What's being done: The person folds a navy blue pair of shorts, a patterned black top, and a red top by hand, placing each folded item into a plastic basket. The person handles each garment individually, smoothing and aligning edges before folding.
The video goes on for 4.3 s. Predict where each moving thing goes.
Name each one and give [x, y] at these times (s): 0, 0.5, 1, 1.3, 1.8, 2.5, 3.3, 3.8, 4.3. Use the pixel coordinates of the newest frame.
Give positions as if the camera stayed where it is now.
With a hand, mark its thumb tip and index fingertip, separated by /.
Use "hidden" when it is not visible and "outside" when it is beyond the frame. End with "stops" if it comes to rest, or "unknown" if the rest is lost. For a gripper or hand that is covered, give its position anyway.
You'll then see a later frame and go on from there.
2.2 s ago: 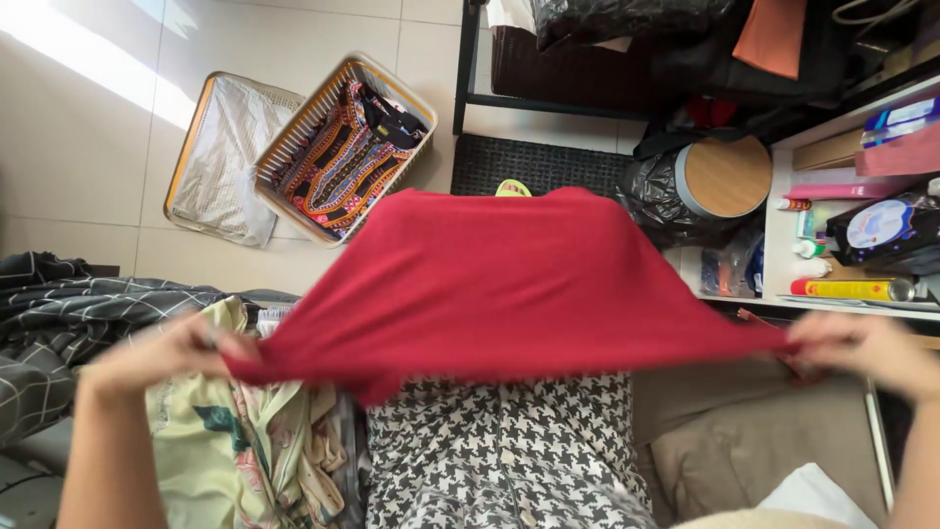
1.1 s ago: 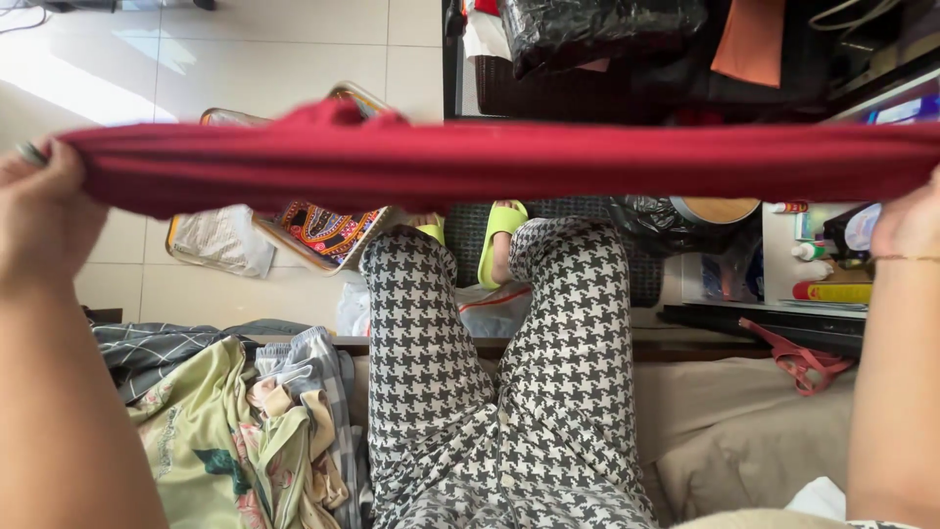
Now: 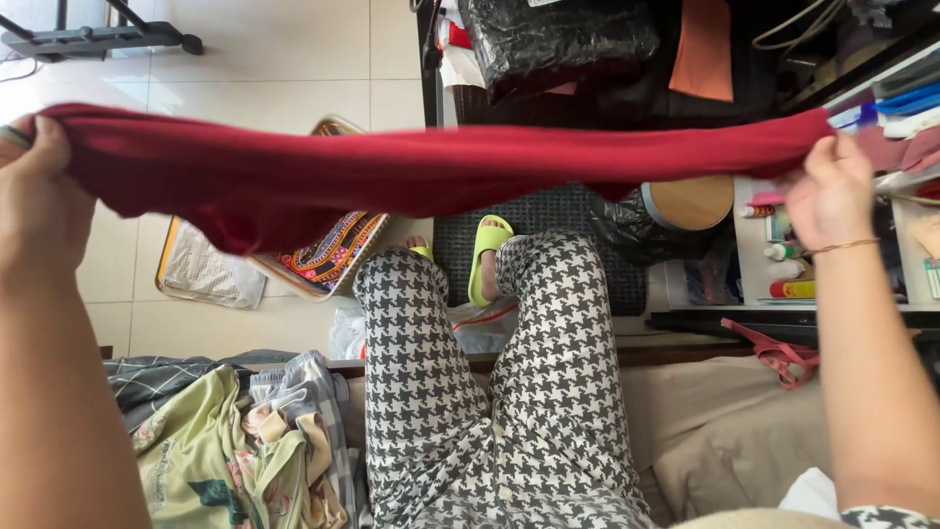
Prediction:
red top: [433, 169] [526, 195] [461, 126] [462, 129] [495, 125] [475, 148] [423, 179] [459, 187] [468, 215]
left hand: [64, 128]/[87, 124] [532, 136]/[549, 60] [347, 6]/outside [281, 42]/outside [294, 73]/[275, 29] [273, 64]/[243, 44] [413, 63]/[426, 57] [313, 81]/[365, 92] [369, 185]/[380, 152]
right hand: [816, 156]/[824, 155] [544, 134]/[554, 113] [630, 125]/[634, 97] [684, 70]/[673, 48] [721, 19]/[739, 17] [756, 22]/[761, 34] [450, 114]/[455, 73] [524, 157]/[525, 115] [544, 194]/[515, 165]

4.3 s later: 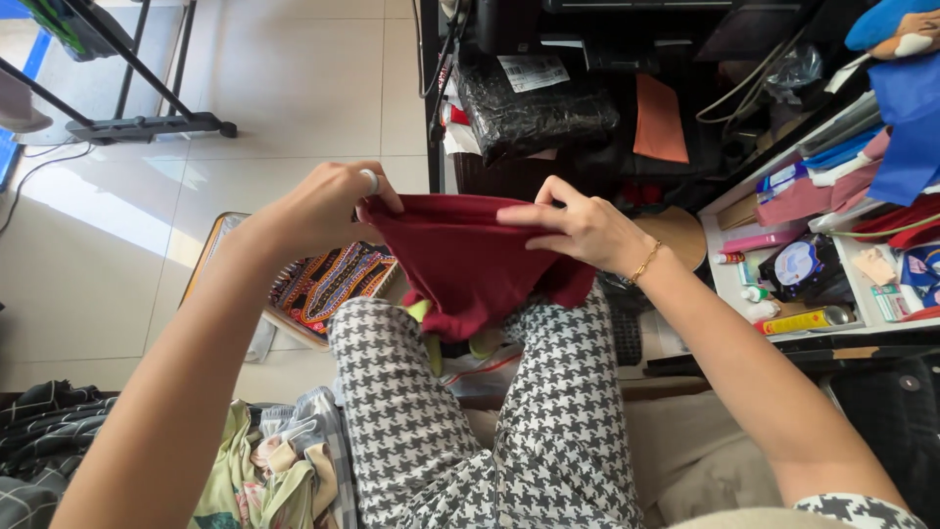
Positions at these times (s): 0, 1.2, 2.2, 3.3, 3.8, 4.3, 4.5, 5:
red top: [467, 262] [403, 277] [457, 212] [444, 223] [441, 225] [351, 257] [366, 279] [487, 257]
left hand: [384, 237]/[394, 210] [259, 160]/[256, 152] [218, 196]/[213, 195] [223, 152]/[210, 139] [211, 159]/[210, 152] [218, 169]/[212, 167] [358, 190]/[360, 186] [464, 215]/[449, 191]
right hand: [531, 244]/[506, 221] [541, 345]/[533, 330] [711, 164]/[701, 161] [669, 171]/[652, 146] [651, 183]/[640, 168] [652, 177]/[664, 161] [519, 215]/[531, 139] [460, 162]/[460, 150]

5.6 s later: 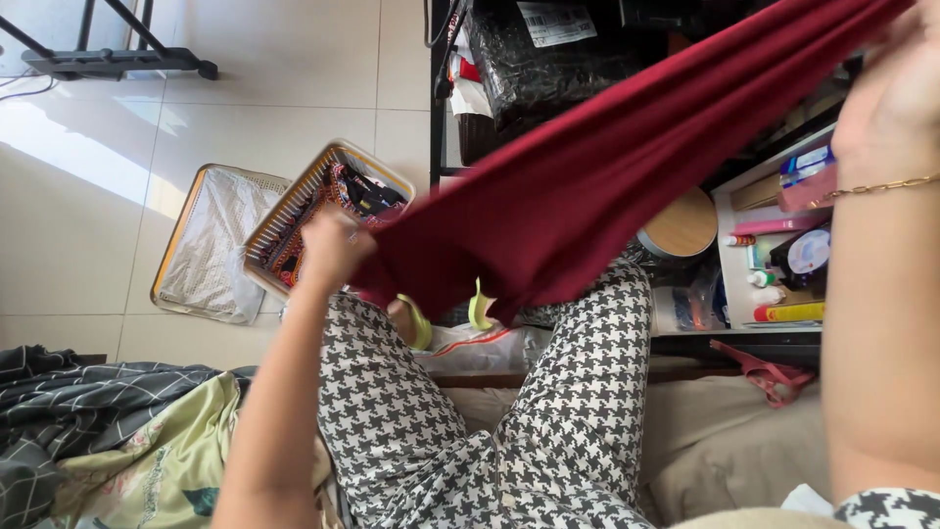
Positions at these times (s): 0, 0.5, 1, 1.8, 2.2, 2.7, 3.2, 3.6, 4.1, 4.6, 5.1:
red top: [587, 184] [511, 194] [514, 341] [505, 311] [506, 308] [511, 242] [494, 342] [488, 341] [491, 333] stops
left hand: [367, 238]/[366, 232] [295, 283]/[282, 256] [254, 470]/[306, 428] [352, 345]/[361, 342] [246, 331]/[247, 325] [131, 250]/[135, 255] [238, 435]/[240, 430] [386, 371]/[400, 346] [412, 343]/[427, 309] [340, 406]/[340, 352] [297, 374]/[306, 326]
right hand: [916, 21]/[905, 34] [856, 135]/[843, 140] [814, 341]/[803, 346] [678, 318]/[649, 315] [739, 297]/[731, 283] [865, 199]/[848, 185] [731, 346]/[726, 328] [668, 317]/[673, 289] [611, 318]/[606, 294] [635, 364]/[661, 320] [695, 347]/[670, 313]

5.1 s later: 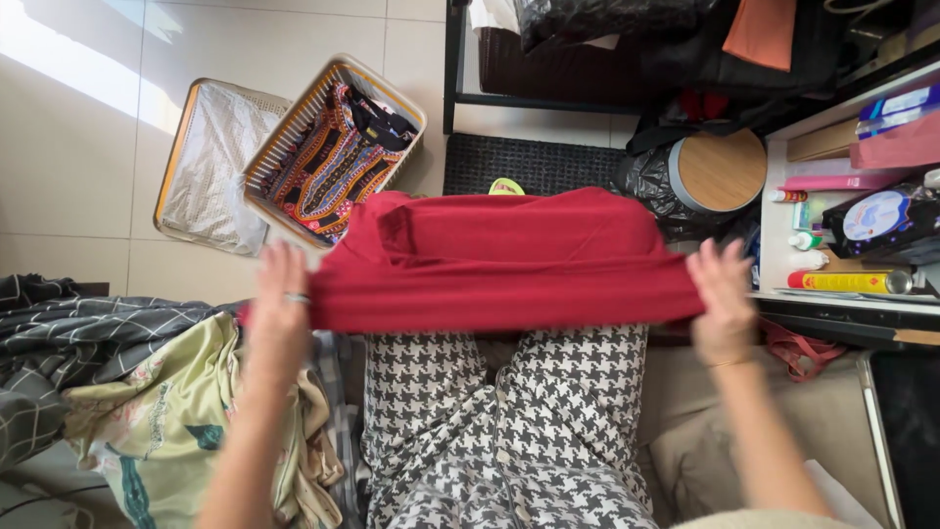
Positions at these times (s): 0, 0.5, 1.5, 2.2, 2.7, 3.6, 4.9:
red top: [499, 267] [496, 171] [494, 311] [494, 304] [469, 316] [461, 310] [475, 313]
left hand: [290, 299]/[297, 249] [152, 167]/[201, 80] [406, 209]/[406, 193] [400, 228]/[393, 203] [269, 267]/[255, 240] [275, 184]/[260, 154] [238, 391]/[236, 396]
right hand: [715, 291]/[692, 254] [875, 174]/[829, 143] [660, 214]/[650, 221] [713, 204]/[704, 205] [760, 275]/[775, 274] [710, 203]/[721, 184] [739, 312]/[728, 295]

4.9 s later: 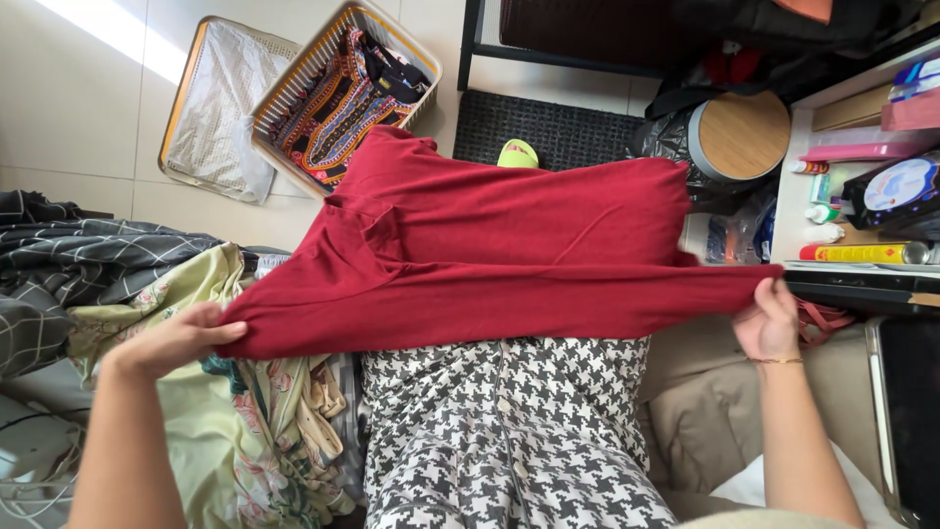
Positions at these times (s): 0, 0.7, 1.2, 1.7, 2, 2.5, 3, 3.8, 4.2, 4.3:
red top: [492, 257] [487, 249] [487, 249] [487, 249] [487, 249] [503, 255] [503, 248] [488, 237] [489, 274] [488, 278]
left hand: [242, 327]/[239, 332] [280, 298]/[278, 285] [459, 341]/[472, 296] [460, 343]/[476, 300] [443, 258]/[450, 211] [392, 138]/[400, 148] [407, 141]/[407, 140] [338, 44]/[323, 34] [311, 311]/[310, 288] [329, 338]/[327, 307]
right hand: [762, 280]/[752, 263] [735, 281]/[741, 270] [500, 331]/[487, 290] [498, 312]/[489, 293] [610, 201]/[614, 176] [684, 163]/[668, 167] [696, 171]/[693, 169] [726, 162]/[725, 160] [746, 285]/[739, 281] [726, 290]/[721, 283]

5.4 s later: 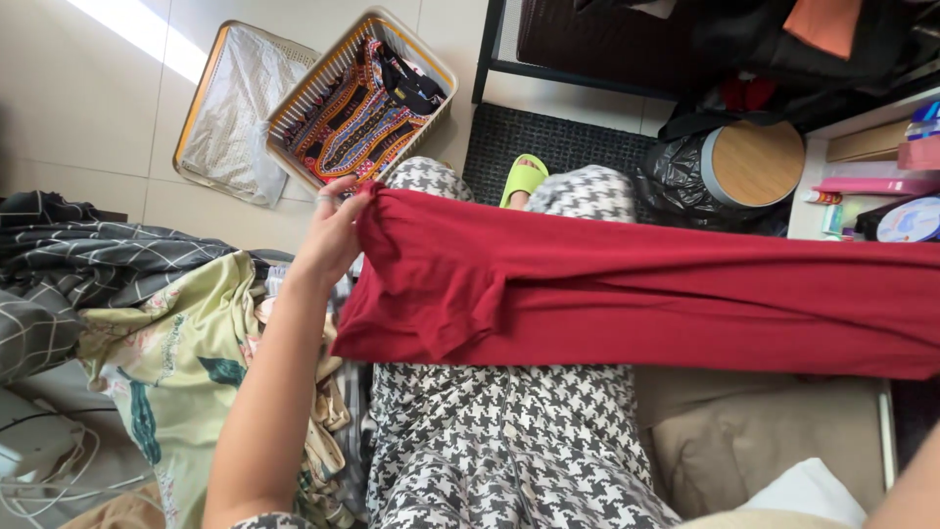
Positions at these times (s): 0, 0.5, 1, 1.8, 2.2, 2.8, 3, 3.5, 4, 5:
red top: [632, 294] [673, 300] [675, 295] [530, 280] [518, 283] [511, 285] [505, 281] [508, 279] [526, 276] outside
left hand: [366, 200]/[358, 182] [466, 239]/[476, 201] [525, 337]/[527, 326] [440, 256]/[494, 254] [435, 288]/[408, 221] [410, 318]/[399, 258] [440, 283]/[443, 246] [418, 266]/[397, 250] [481, 184]/[475, 164] unknown

